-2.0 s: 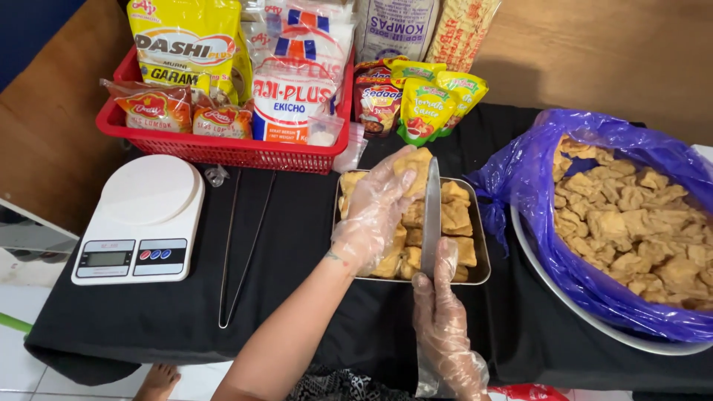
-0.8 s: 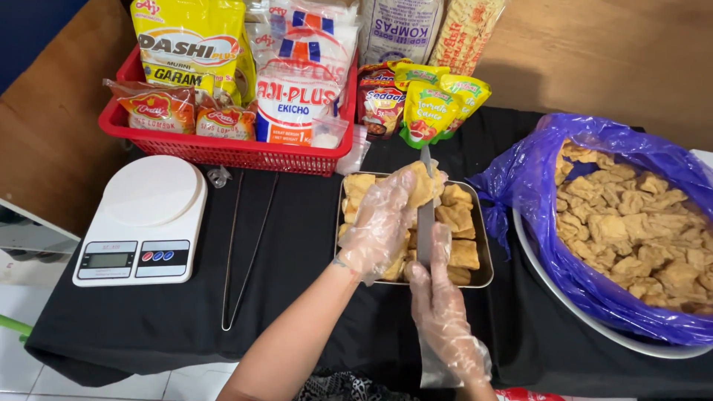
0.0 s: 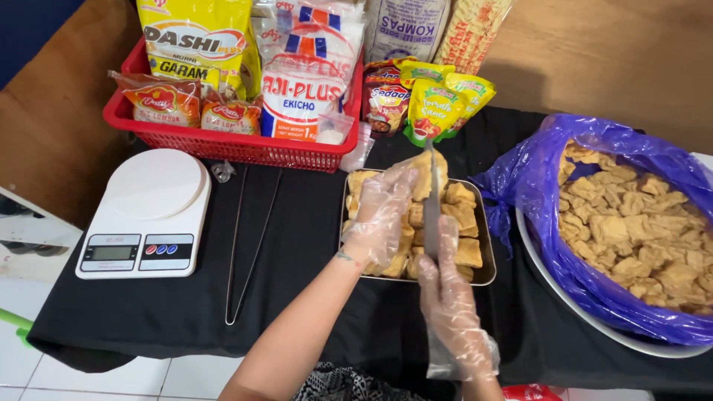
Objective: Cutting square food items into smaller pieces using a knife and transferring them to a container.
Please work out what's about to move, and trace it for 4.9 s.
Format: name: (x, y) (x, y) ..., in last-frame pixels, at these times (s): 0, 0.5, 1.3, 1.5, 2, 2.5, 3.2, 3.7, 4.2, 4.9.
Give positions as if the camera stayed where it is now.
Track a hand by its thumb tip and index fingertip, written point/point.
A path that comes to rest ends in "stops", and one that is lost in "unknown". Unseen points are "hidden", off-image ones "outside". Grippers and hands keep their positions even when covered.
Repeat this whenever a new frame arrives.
kitchen knife with black handle: (431, 212) (436, 199) (438, 217) (438, 217) (443, 221) (446, 221) (454, 221) (439, 230) (414, 229) (429, 245)
fried tofu square: (427, 175) (435, 184) (418, 193) (414, 193) (408, 186) (410, 186) (410, 183) (406, 178) (391, 181) (384, 175)
left hand: (419, 171)/(427, 161) (425, 178)/(440, 171) (414, 182)/(436, 158) (409, 184)/(438, 157) (396, 176)/(426, 152) (394, 175)/(426, 152) (392, 172)/(418, 147) (387, 168)/(411, 142) (387, 153)/(409, 139) (377, 145)/(397, 138)
right hand: (424, 261)/(446, 218) (429, 253)/(448, 209) (431, 266)/(453, 224) (433, 265)/(459, 221) (443, 269)/(460, 222) (446, 270)/(463, 225) (450, 266)/(471, 225) (438, 276)/(456, 230) (411, 283)/(423, 241) (426, 289)/(442, 239)

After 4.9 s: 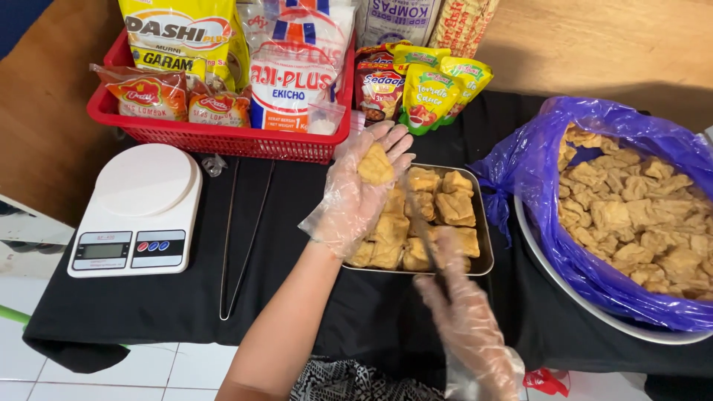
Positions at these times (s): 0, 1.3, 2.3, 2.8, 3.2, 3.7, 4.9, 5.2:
kitchen knife with black handle: (423, 236) (543, 171) (481, 193) (651, 173) (699, 178) (638, 186) (473, 127) (470, 131)
fried tofu square: (375, 165) (473, 212) (457, 240) stops
left hand: (367, 134)/(389, 126) (388, 131)/(399, 127) (366, 139)/(379, 135) (365, 138)/(361, 164) (362, 145)/(357, 163) (361, 138)/(357, 163) (424, 170)/(416, 146) (412, 167)/(405, 141)
right hand: (421, 281)/(437, 229) (479, 215)/(497, 195) (466, 237)/(473, 220) (593, 218)/(605, 199) (634, 217)/(651, 208) (608, 223)/(628, 224) (431, 173)/(443, 164) (431, 156)/(438, 155)

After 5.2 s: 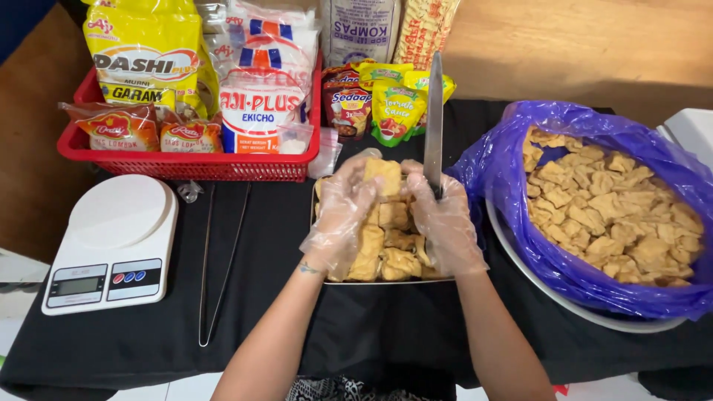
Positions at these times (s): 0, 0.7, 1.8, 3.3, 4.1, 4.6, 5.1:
kitchen knife with black handle: (433, 139) (424, 130) (391, 224) (400, 177) (388, 204) (391, 215) (390, 220)
fried tofu square: (382, 176) (354, 167) (369, 175) (386, 186) (384, 186) (382, 183) (383, 194)
left hand: (380, 178)/(372, 154) (353, 162)/(341, 137) (372, 176)/(367, 152) (402, 191)/(392, 171) (399, 185)/(393, 169) (382, 181)/(396, 163) (375, 176)/(387, 158)
right hand: (397, 166)/(407, 165) (418, 175)/(437, 126) (388, 272)/(408, 226) (391, 226)/(422, 189) (384, 249)/(397, 202) (390, 257)/(403, 210) (391, 266)/(406, 220)

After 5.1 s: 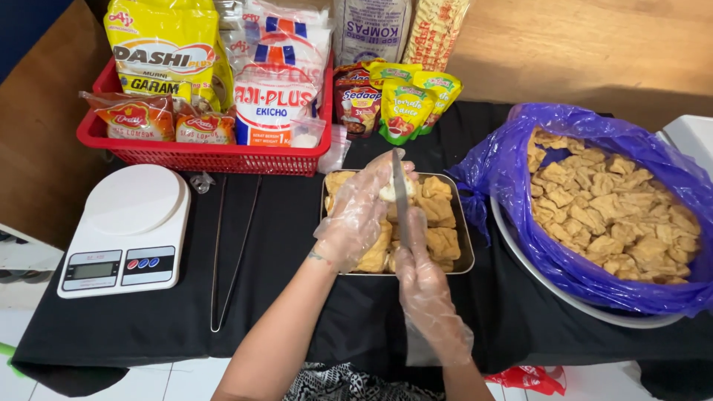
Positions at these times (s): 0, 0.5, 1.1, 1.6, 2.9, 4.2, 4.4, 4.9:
kitchen knife with black handle: (402, 212) (399, 214) (408, 186) (415, 181) (430, 181) (470, 188) (486, 181) (623, 131)
fried tofu square: (397, 186) (391, 178) (388, 178) (387, 178) (409, 193) (434, 210) stops
left hand: (391, 167)/(401, 152) (391, 177)/(388, 151) (402, 162)/(399, 155) (414, 184)/(399, 154) (371, 186)/(409, 170) (346, 162)/(359, 168) (349, 155)/(363, 155) (321, 159)/(324, 167)
right hand: (402, 256)/(418, 213) (398, 256)/(412, 214) (395, 228)/(416, 189) (402, 216)/(426, 179) (409, 213)/(404, 203) (452, 210)/(447, 229) (468, 209)/(462, 230) (596, 176)/(598, 164)

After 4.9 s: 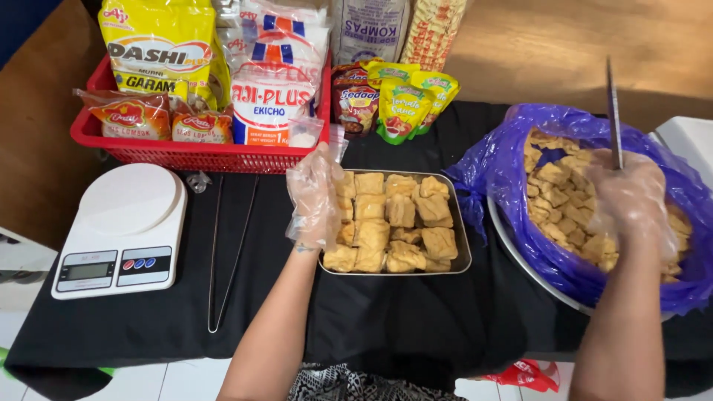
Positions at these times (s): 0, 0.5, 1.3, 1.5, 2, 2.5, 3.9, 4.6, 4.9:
kitchen knife with black handle: (615, 128) (568, 145) (441, 120) (439, 132) (463, 131) (448, 133) (434, 138) (427, 137) (422, 133)
fried tofu square: hidden hidden (394, 165) (394, 168) (403, 164) (394, 170) (385, 167) (382, 165) (377, 163)
left hand: (317, 155)/(320, 164) (320, 155)/(329, 164) (402, 172)/(395, 148) (395, 168)/(392, 150) (405, 170)/(396, 144) (389, 158)/(390, 150) (393, 160)/(386, 143) (392, 162)/(382, 138) (383, 159)/(373, 136)
right hand: (588, 172)/(590, 161) (559, 186)/(568, 176) (397, 167)/(411, 148) (399, 174)/(408, 159) (409, 172)/(419, 161) (400, 176)/(411, 167) (391, 175)/(404, 165) (403, 171)/(411, 153) (420, 167)/(434, 135)

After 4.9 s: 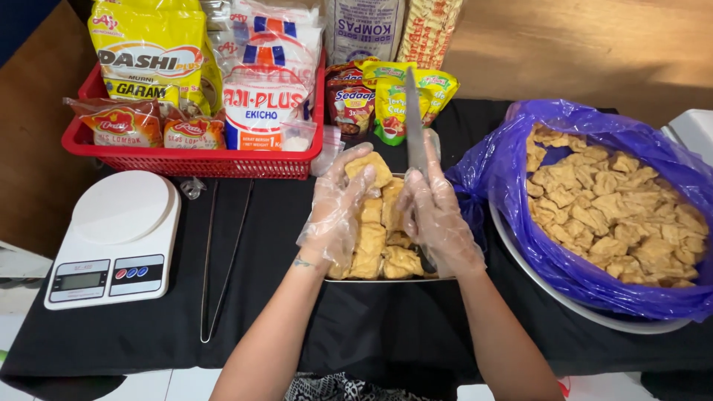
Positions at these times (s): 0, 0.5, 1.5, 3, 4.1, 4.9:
kitchen knife with black handle: (414, 139) (401, 177) (398, 222) (405, 196) (404, 207) (428, 208)
fried tofu square: (369, 170) (360, 168) (369, 179) (398, 205) stops
left hand: (375, 167)/(364, 143) (367, 160)/(362, 142) (372, 170)/(375, 161) (404, 203)/(415, 183) (364, 195)/(403, 183) (395, 190)/(400, 167)
right hand: (413, 174)/(428, 140) (404, 217)/(414, 171) (400, 266)/(419, 220) (400, 249)/(425, 204) (401, 246)/(415, 221) (423, 239)/(435, 217)

